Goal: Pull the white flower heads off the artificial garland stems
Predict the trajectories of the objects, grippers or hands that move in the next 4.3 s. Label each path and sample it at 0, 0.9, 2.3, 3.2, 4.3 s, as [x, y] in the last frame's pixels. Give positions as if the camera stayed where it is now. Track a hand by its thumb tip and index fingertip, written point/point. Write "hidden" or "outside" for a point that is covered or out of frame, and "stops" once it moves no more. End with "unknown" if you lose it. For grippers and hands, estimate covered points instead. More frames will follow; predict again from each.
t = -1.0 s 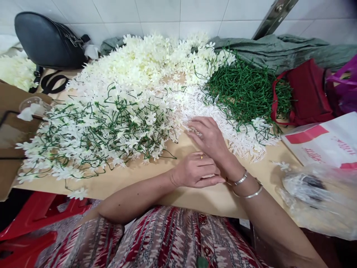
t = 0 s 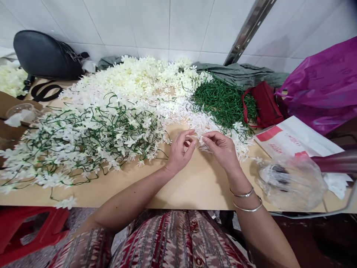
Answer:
small white flower head: [201, 138] [197, 140] [188, 132] [187, 138] [189, 141]
left hand: [196, 142]/[196, 134] [192, 142]/[193, 139] [187, 133]/[186, 130] [186, 138]/[184, 138] [188, 142]/[191, 139]
right hand: [202, 139]/[201, 139] [200, 139]/[200, 140] [214, 135]/[212, 136] [199, 138]/[198, 140] [190, 140]/[192, 144]

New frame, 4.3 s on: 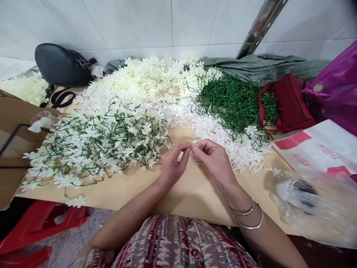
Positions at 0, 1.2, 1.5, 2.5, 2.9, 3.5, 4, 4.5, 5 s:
small white flower head: [191, 148] [196, 144] [196, 143] [192, 145] [210, 136] [205, 143] [200, 145] stops
thin green plastic stem: hidden hidden hidden [201, 109] [188, 127] [186, 148] [187, 154] stops
left hand: [189, 149]/[193, 147] [185, 145]/[189, 143] [202, 115]/[204, 110] [204, 106]/[203, 107] [189, 129]/[187, 135] [192, 143]/[189, 146] [195, 144]/[196, 144] [193, 143]/[191, 147] [194, 144]/[194, 147]
right hand: [191, 147]/[194, 151] [197, 145]/[197, 146] [195, 144]/[195, 145] [190, 145]/[192, 147] [203, 137]/[208, 137] [202, 143]/[205, 142] [198, 146]/[200, 146] stops

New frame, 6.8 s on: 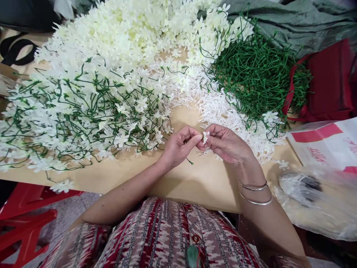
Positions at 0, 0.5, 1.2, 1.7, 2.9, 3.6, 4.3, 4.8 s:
small white flower head: [206, 137] [207, 130] [206, 137] [206, 139] [204, 146] stops
thin green plastic stem: [189, 154] [189, 151] [191, 155] [191, 146] hidden [185, 152] stops
small white flower head: hidden hidden hidden [219, 157] [234, 127] [213, 132] [195, 132] [192, 130]
left hand: [206, 137]/[199, 141] [203, 131]/[199, 137] [205, 137]/[201, 142] [200, 136]/[196, 142] [204, 152]/[207, 141] [198, 142]/[199, 138] [193, 133]/[192, 133] [192, 131]/[189, 131]
right hand: [205, 139]/[208, 139] [216, 127]/[210, 125] [204, 139]/[208, 138] [227, 132]/[226, 128] [223, 126]/[227, 117] [213, 130]/[214, 128] [222, 127]/[222, 126] [210, 132]/[206, 135]

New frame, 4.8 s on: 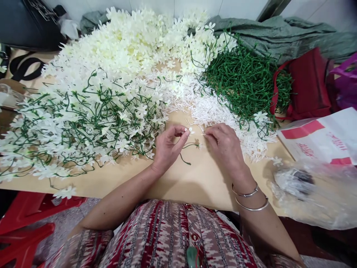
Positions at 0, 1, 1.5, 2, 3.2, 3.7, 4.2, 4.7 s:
small white flower head: [200, 145] [200, 145] [200, 145] [200, 145] [200, 145] [200, 145] [210, 145] [212, 152]
thin green plastic stem: [182, 152] [182, 152] [182, 152] [182, 152] [182, 152] [182, 152] [194, 150] [197, 150]
small white flower head: [189, 132] [203, 134] [204, 136] [203, 134] [205, 138] [217, 129] [236, 124] [215, 136]
left hand: [189, 133]/[186, 133] [203, 134]/[204, 136] [205, 139]/[204, 134] [200, 138]/[203, 136] [204, 145]/[205, 140] [198, 146]/[199, 143] [199, 166]/[195, 167] [198, 139]/[196, 141]
right hand: [206, 134]/[203, 136] [204, 137]/[206, 137] [201, 137]/[203, 137] [203, 138]/[204, 134] [205, 140]/[207, 142] [218, 131]/[220, 131] [229, 124]/[233, 124] [213, 135]/[213, 134]

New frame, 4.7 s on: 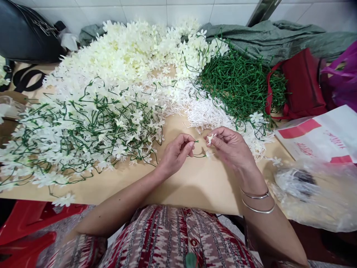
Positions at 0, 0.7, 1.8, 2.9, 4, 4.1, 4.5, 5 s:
small white flower head: [209, 155] [202, 164] [196, 170] [198, 170] [203, 165] [203, 162] [202, 164] [202, 165]
thin green plastic stem: [194, 153] [190, 157] [187, 163] [188, 163] [190, 159] [190, 157] [189, 159] [190, 161]
small white flower head: [211, 139] [202, 144] [199, 147] [201, 146] [199, 144] [199, 144] [206, 141] [201, 145]
left hand: [194, 143]/[193, 144] [195, 145]/[194, 147] [200, 148]/[197, 150] [199, 148]/[197, 150] [196, 146]/[197, 146] [196, 145]/[196, 146] [195, 145]/[194, 146] [197, 147]/[196, 149]
right hand: [208, 138]/[210, 137] [200, 144]/[202, 145] [197, 147]/[202, 148] [198, 147]/[203, 148] [197, 142]/[202, 145] [196, 143]/[202, 145] [203, 141]/[205, 142] [198, 145]/[202, 147]

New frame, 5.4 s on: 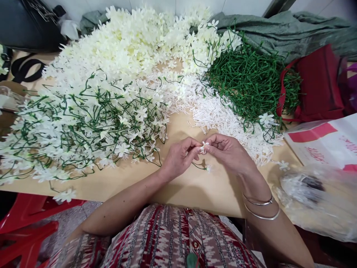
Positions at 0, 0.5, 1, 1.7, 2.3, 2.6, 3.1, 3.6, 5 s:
small white flower head: [208, 168] [215, 167] [213, 171] [215, 165] [211, 167] [212, 171] hidden hidden hidden
left hand: [202, 148]/[201, 150] [205, 150]/[204, 149] [206, 149]/[203, 151] [204, 148]/[202, 147] [205, 149]/[203, 151] [204, 151]/[203, 152] [139, 125]/[115, 101] [198, 157]/[204, 148] [202, 143]/[206, 141]
right hand: [200, 149]/[205, 149] [204, 146]/[208, 146] [202, 149]/[207, 148] [212, 143]/[209, 139] [205, 148]/[209, 148] [203, 150]/[208, 151] [226, 136]/[223, 132] [202, 131]/[201, 135] [223, 130]/[220, 130]

